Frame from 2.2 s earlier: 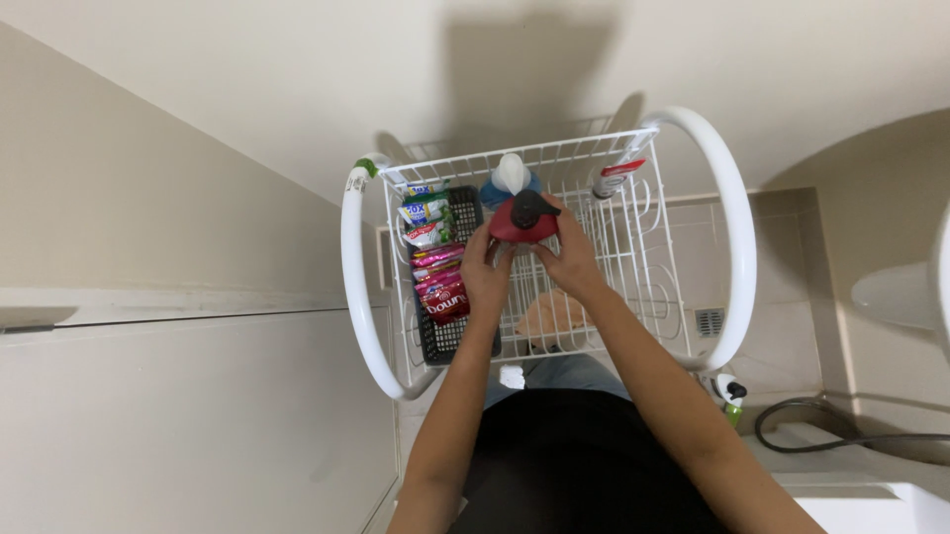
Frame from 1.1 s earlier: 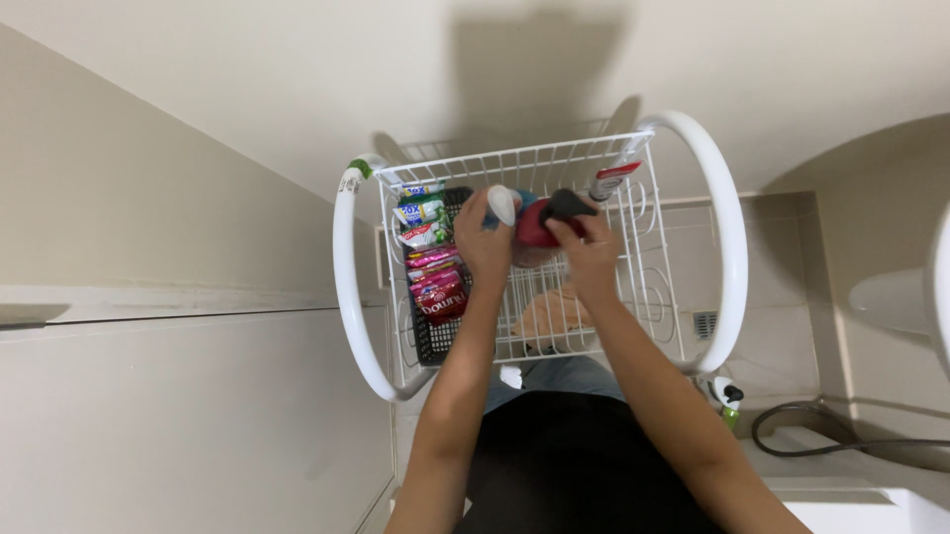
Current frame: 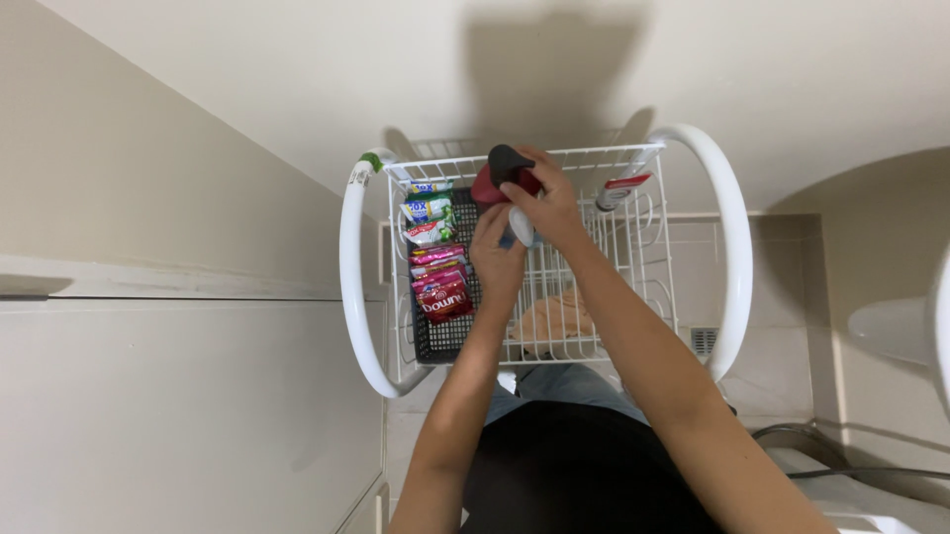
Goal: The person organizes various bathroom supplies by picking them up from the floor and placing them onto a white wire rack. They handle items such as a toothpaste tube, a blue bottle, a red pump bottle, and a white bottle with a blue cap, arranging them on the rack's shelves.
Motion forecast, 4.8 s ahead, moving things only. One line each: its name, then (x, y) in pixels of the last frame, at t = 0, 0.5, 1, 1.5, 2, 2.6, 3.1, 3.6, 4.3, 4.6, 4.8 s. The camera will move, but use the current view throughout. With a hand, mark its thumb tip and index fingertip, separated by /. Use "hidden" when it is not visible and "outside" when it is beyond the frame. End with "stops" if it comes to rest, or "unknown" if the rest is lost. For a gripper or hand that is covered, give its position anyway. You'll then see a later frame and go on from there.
red pump bottle: (500, 182) (497, 112) stops
blue bottle with white pump: (517, 231) (525, 238) (492, 252) stops
left hand: (528, 219)/(518, 204) (537, 234)/(505, 203) (497, 305)/(484, 270) (509, 472)/(527, 445) outside outside outside outside outside outside outside
right hand: (502, 185)/(509, 155) (558, 249)/(566, 225) (512, 318)/(524, 297) (514, 470)/(534, 456) outside outside outside outside outside outside outside

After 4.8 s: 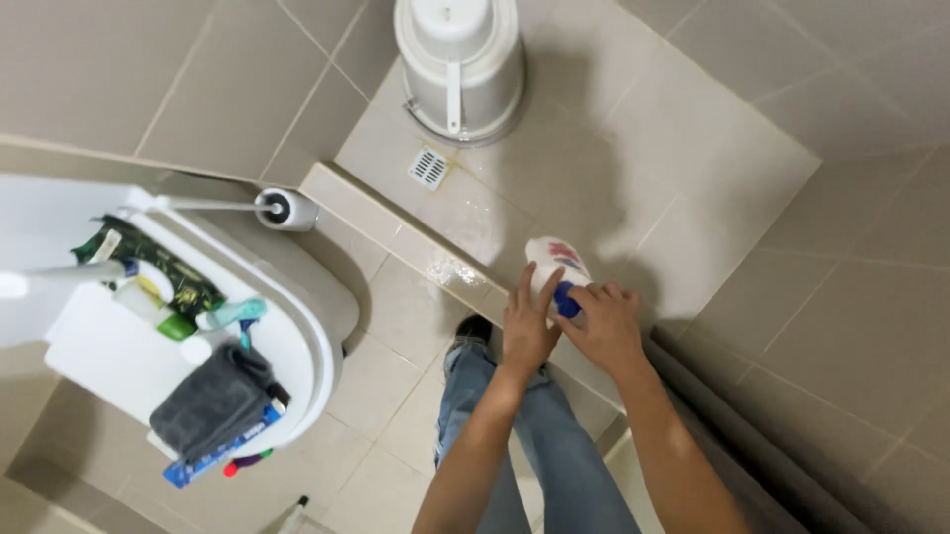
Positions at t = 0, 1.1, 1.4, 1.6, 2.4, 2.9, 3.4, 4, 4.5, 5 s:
white bottle with blue pump: (558, 271) outside outside outside outside outside outside outside outside outside
left hand: (558, 325)/(559, 270) outside outside outside outside outside outside outside outside outside
right hand: (557, 319)/(569, 298) outside outside outside outside outside outside outside outside outside

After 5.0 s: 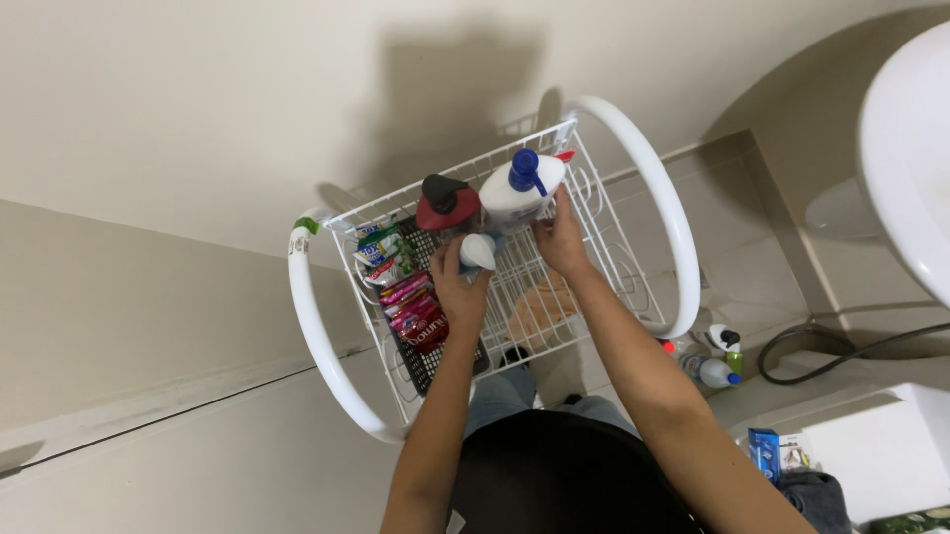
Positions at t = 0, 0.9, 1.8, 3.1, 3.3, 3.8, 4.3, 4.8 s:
blue bottle with white pump: (473, 257) (528, 259) (522, 273) (526, 218) (524, 219) (526, 214) (519, 223) (519, 223)
white bottle with blue pump: (520, 190) (531, 183) (523, 184) (515, 170) stops
red and white toothpaste tube: (566, 156) (566, 156) (566, 156) (570, 160) (570, 171) (578, 188) (551, 205) (551, 205)
left hand: (490, 264)/(464, 236) (535, 274)/(517, 238) (527, 283)/(510, 252) (541, 235)/(506, 202) (538, 234)/(504, 208) (540, 230)/(498, 206) (538, 244)/(492, 217) (535, 275)/(492, 244)
right hand: (537, 219)/(559, 176) (531, 206)/(568, 163) (505, 189)/(531, 152) (570, 162)/(572, 154) (586, 169)/(583, 165) (601, 178)/(596, 166) (589, 193)/(589, 167) (570, 238)/(572, 216)

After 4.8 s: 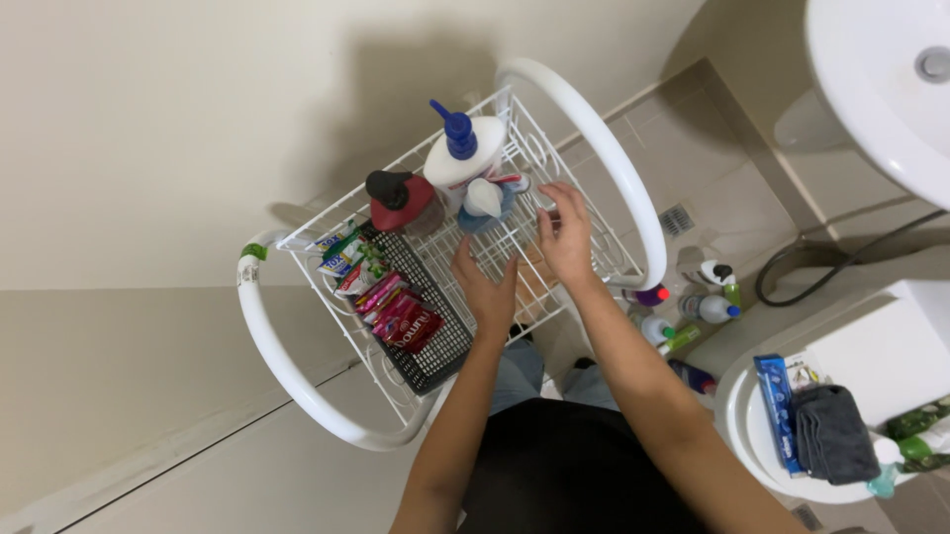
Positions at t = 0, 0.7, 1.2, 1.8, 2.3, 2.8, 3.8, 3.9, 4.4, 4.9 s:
red and white toothpaste tube: (511, 182) (544, 206) (568, 235) (568, 251) (580, 259) (560, 275) (551, 278) (547, 275) (555, 259) (555, 232)
left hand: (515, 254)/(466, 233) (520, 260)/(496, 239) (560, 248)/(556, 232) (575, 256)/(572, 242) (575, 285)/(574, 256) (569, 284)/(561, 254) (558, 290)/(546, 259) (544, 291)/(531, 267) (564, 258)/(564, 245) (556, 257)/(548, 215)
right hand: (542, 209)/(538, 186) (556, 196)/(547, 193) (589, 233)/(572, 220) (577, 299)/(568, 279) (590, 302)/(589, 284) (586, 303)/(586, 286) (583, 308)/(583, 292) (582, 307)/(583, 292) (567, 298)/(573, 271) (546, 259)/(570, 225)

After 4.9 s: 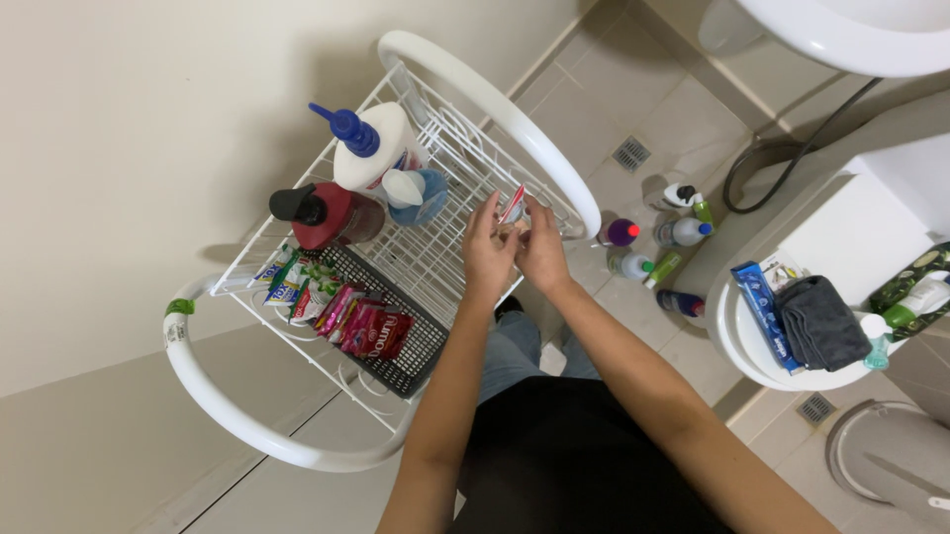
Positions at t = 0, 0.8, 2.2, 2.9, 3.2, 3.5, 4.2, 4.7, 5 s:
red and white toothpaste tube: (512, 208) (524, 180) stops
white bottle with black pump: (677, 196) (677, 196) (677, 196) (655, 210) (661, 204) (701, 192) (816, 234) (705, 272) (516, 316)
left hand: (521, 232)/(498, 193) (591, 287)/(586, 254) (651, 226)/(643, 209) (642, 232)/(639, 217) (642, 229)/(639, 215) (653, 236)/(652, 206) (770, 255)/(784, 228) (706, 290)/(659, 242) (549, 314)/(475, 280)
right hand: (513, 237)/(526, 195) (591, 276)/(593, 257) (661, 212)/(678, 195) (648, 223)/(653, 214) (653, 217)/(655, 205) (683, 212)/(688, 196) (771, 247)/(770, 224) (722, 260)/(702, 240) (573, 323)/(553, 267)

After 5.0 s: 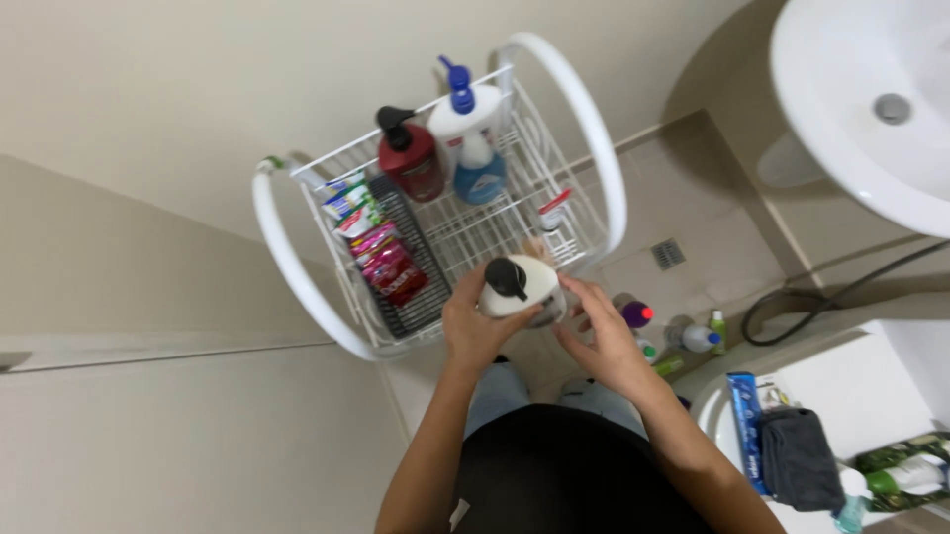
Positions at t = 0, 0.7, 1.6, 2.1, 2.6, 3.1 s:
white bottle with black pump: (521, 289) (459, 220) (445, 209) (443, 197) stops
left hand: (543, 309)/(500, 263) (484, 233)/(444, 194) (462, 222)/(418, 205) (453, 236)/(411, 220) (512, 308)/(491, 282) (608, 403)/(609, 371)
right hand: (558, 328)/(561, 278) (484, 273)/(496, 213) (478, 283)/(461, 234) (479, 275)/(473, 229) (519, 317)/(518, 285) (620, 405)/(617, 390)

